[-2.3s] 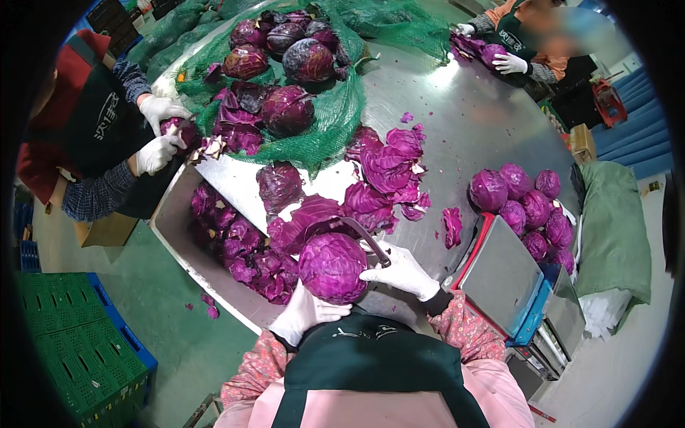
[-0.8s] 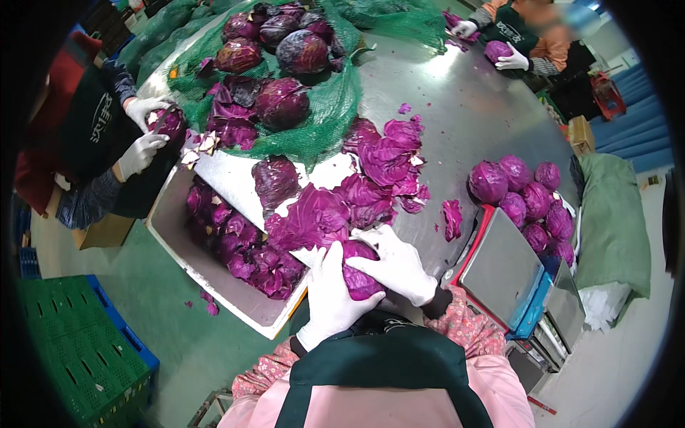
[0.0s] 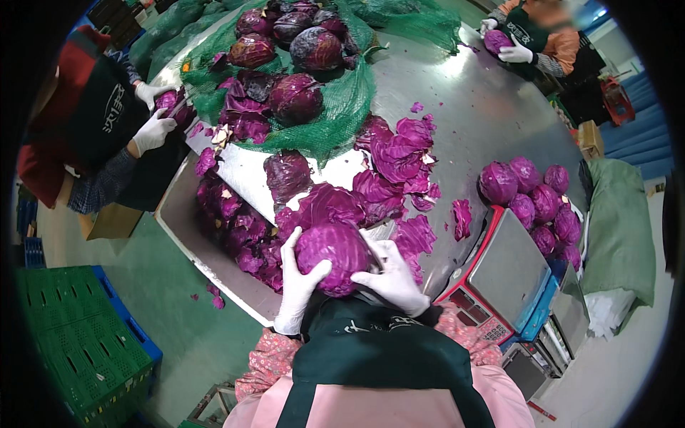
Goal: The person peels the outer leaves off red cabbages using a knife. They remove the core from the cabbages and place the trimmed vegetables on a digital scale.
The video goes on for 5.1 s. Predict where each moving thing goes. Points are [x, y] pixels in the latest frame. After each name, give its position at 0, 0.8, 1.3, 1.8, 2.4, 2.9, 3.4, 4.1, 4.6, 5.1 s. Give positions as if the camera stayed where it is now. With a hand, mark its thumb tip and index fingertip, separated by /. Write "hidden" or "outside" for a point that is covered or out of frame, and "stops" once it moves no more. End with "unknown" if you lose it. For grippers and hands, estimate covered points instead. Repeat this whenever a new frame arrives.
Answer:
curved knife with wooden handle: [374, 253] [390, 183] [391, 196] [466, 207] [453, 190] [394, 163] [340, 118] [365, 258] [359, 256] [364, 244]
large peeled red cabbage: [333, 258] [283, 265] [294, 261] [428, 213] [474, 204] [462, 199] stops
medium red cabbage: [295, 98] [295, 98] [295, 98] [295, 98] [295, 98] [295, 98] [295, 118] [331, 253] [328, 252] [334, 250]
bunch of loose purple cabbage leaves: [359, 200] [344, 209] [245, 239] [245, 239] [245, 239] hidden hidden hidden hidden hidden
heap of purple cabbage leaves and trimmings: [398, 150] [398, 150] [378, 152] [379, 153] [362, 152] [234, 193] [242, 226] stops
left hand: [327, 263]/[299, 230] [283, 258]/[306, 251] [285, 252]/[306, 240] [387, 191]/[411, 195] [412, 165]/[406, 141] [273, 162]/[259, 170] [299, 126]/[273, 110] [344, 265]/[307, 236] [336, 264]/[304, 235] [343, 254]/[311, 229]
right hand: [356, 272]/[365, 233] [387, 191]/[390, 179] [381, 200]/[367, 194] [464, 207]/[450, 207] [453, 178]/[453, 168] [401, 143]/[391, 135] [326, 110]/[322, 111] [366, 267]/[372, 260] [360, 262]/[366, 254] [374, 250]/[374, 248]

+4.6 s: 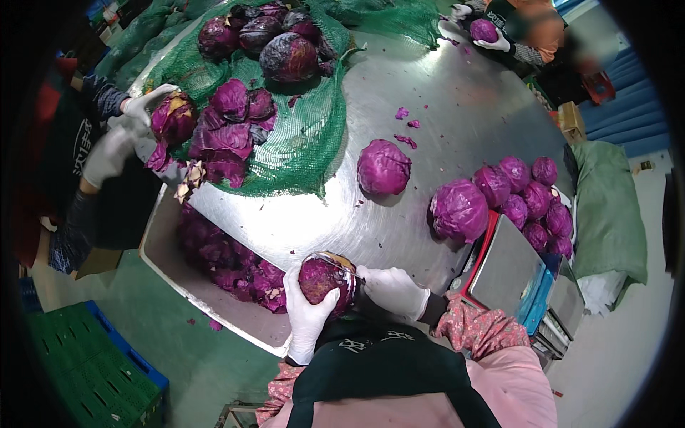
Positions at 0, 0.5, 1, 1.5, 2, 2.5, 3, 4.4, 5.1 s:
curved knife with wooden handle: [360, 280] [362, 267] [364, 255] [356, 217] [346, 279] [355, 216] [337, 238] [344, 255] [332, 274]
medium red cabbage: [327, 281] [334, 280] [326, 279] [328, 278] [316, 271] [333, 272] [307, 274] [316, 273] [312, 278]
pile of torn purple cabbage leaves: hidden hidden hidden hidden hidden hidden [332, 216] [351, 203] [351, 203]
left hand: [337, 291]/[300, 266] [343, 281]/[306, 259] [323, 295]/[295, 258] [323, 280]/[304, 260] [317, 278]/[278, 256] [340, 279]/[306, 252] [303, 282]/[272, 277] [320, 277]/[290, 251] [318, 286]/[287, 254]
right hand: [361, 286]/[367, 278] [371, 268]/[372, 266] [366, 265]/[354, 239] [368, 231]/[355, 211] [340, 287]/[347, 245] [360, 229]/[360, 220] [331, 234]/[348, 195] [331, 266]/[339, 247] [332, 283]/[329, 247]

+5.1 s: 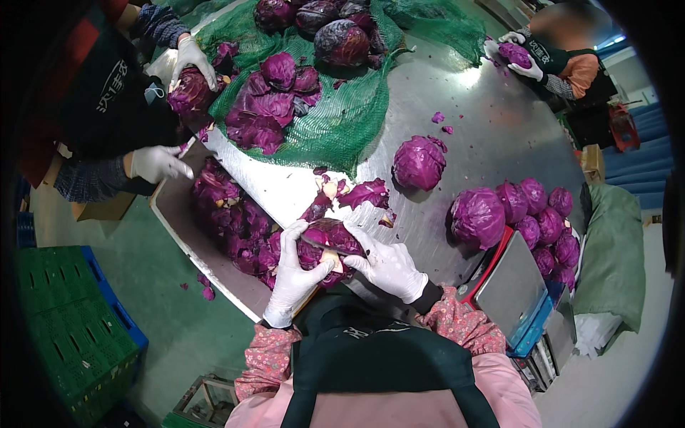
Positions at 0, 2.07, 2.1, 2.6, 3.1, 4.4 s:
curved knife with wooden handle: [348, 253] hidden hidden [374, 202] [371, 226] [369, 228]
medium red cabbage: [326, 253] [350, 241] [350, 245] [334, 253] [353, 254] [344, 253]
left hand: [330, 263]/[306, 225] [351, 248]/[322, 209] [354, 252]/[325, 211] [333, 267]/[308, 233] [365, 271]/[350, 240] [350, 254]/[317, 231]
right hand: [346, 262]/[350, 226] [366, 210]/[375, 211] [373, 203]/[381, 209] [372, 202]/[394, 180] [370, 234]/[382, 232] [376, 231]/[379, 227]

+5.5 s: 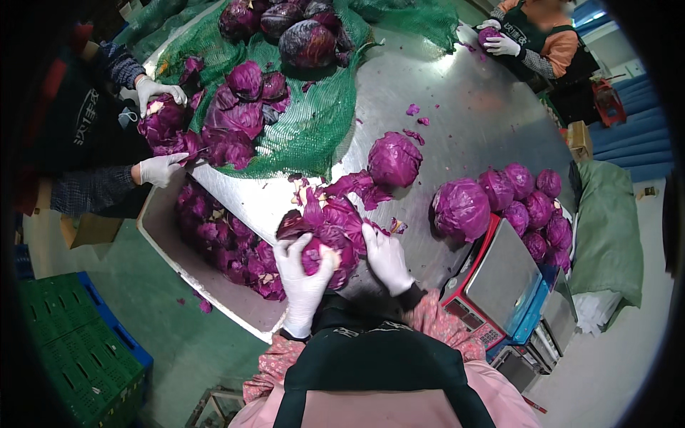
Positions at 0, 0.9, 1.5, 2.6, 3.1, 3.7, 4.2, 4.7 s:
curved knife with wooden handle: hidden [341, 245] [351, 223] [320, 239] [359, 232] [348, 238] [353, 215] [349, 223]
medium red cabbage: [325, 259] [326, 269] [334, 271] [306, 266] [318, 257] [330, 251] stops
left hand: [330, 260]/[307, 237] [345, 282]/[306, 238] [340, 282]/[320, 244] [304, 247]/[295, 237] [277, 239]/[289, 235] [349, 269]/[310, 228] [345, 272]/[311, 231] [349, 273]/[331, 229]
right hand: [362, 230]/[365, 239] [342, 276]/[348, 238] [361, 238]/[359, 220] [335, 252]/[338, 249] [348, 259]/[359, 217] [353, 256]/[352, 222] [347, 247]/[355, 215] [351, 242]/[353, 226]

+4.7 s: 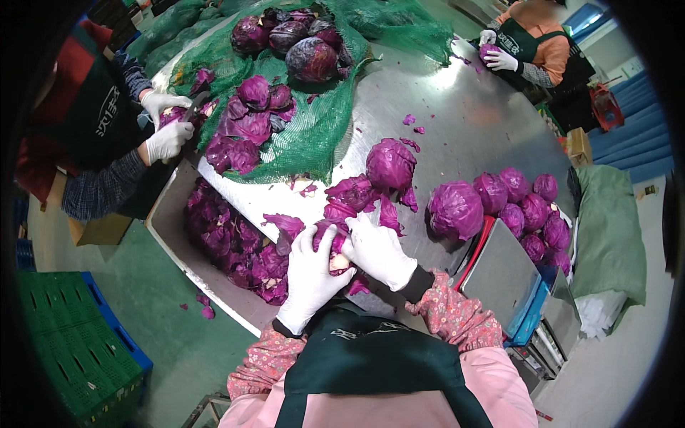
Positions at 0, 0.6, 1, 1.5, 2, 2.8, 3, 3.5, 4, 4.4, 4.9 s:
curved knife with wooden handle: [348, 223] [344, 234] [380, 219] [353, 224] [338, 237] [358, 216] [367, 215] [414, 234] [556, 253] [550, 254] [473, 226]
medium red cabbage: [330, 249] [331, 251] [319, 254] [309, 256] [303, 252] [261, 259] [261, 262] [379, 242] [543, 237] stops
smaller peeled red cabbage: [391, 165] [391, 165] [391, 165] [391, 165] [391, 165] [391, 165] [391, 165] [391, 165] [391, 165] [391, 165] [409, 156]
left hand: [348, 270]/[331, 227] [344, 275]/[324, 230] [324, 287]/[302, 238] [326, 272]/[285, 242] [312, 265]/[283, 228] [234, 255]/[266, 234] [255, 257]/[286, 239] [338, 227]/[357, 215] [535, 234]/[524, 222] [495, 194]/[494, 183] [416, 153]/[401, 131]
right hand: [350, 241]/[352, 226] [342, 257]/[346, 239] [385, 229]/[391, 218] [352, 235]/[358, 220] [324, 260]/[325, 229] [350, 236]/[359, 205] [351, 233]/[354, 215] [403, 248]/[405, 219] [559, 236]/[554, 234] [535, 254]/[552, 254] [473, 214]/[475, 198]

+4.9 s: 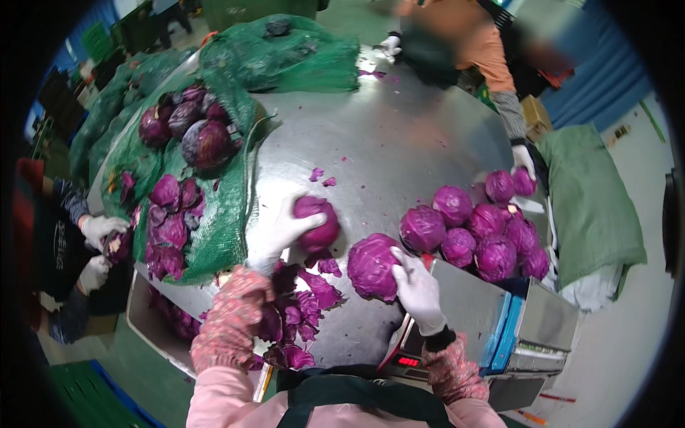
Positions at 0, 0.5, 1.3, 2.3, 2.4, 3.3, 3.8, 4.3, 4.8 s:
curved knife with wooden handle: [400, 280] [370, 307] [244, 205] [292, 330] [291, 332] [300, 349] [281, 315] [263, 279] [253, 330]
dark red cabbage with grey bloom: [207, 144] [207, 144] [207, 144] [254, 332] [256, 334] [256, 346] [257, 344] [245, 331] [245, 338]
smaller peeled red cabbage: [315, 223] [388, 200] stops
left hand: [321, 217]/[306, 193] [364, 222]/[357, 189] [166, 188]/[169, 184] [218, 342]/[196, 318] [216, 338]/[175, 320] [273, 356]/[237, 337] [270, 354]/[238, 333] [244, 338]/[215, 327] [250, 343]/[221, 324]
right hand: [396, 268]/[397, 247] [372, 296]/[365, 280] [229, 167]/[226, 176] [272, 342]/[283, 315] [271, 349]/[279, 318] [301, 355]/[301, 348] [294, 335]/[291, 329] [274, 303]/[261, 279] [259, 341]/[252, 310]

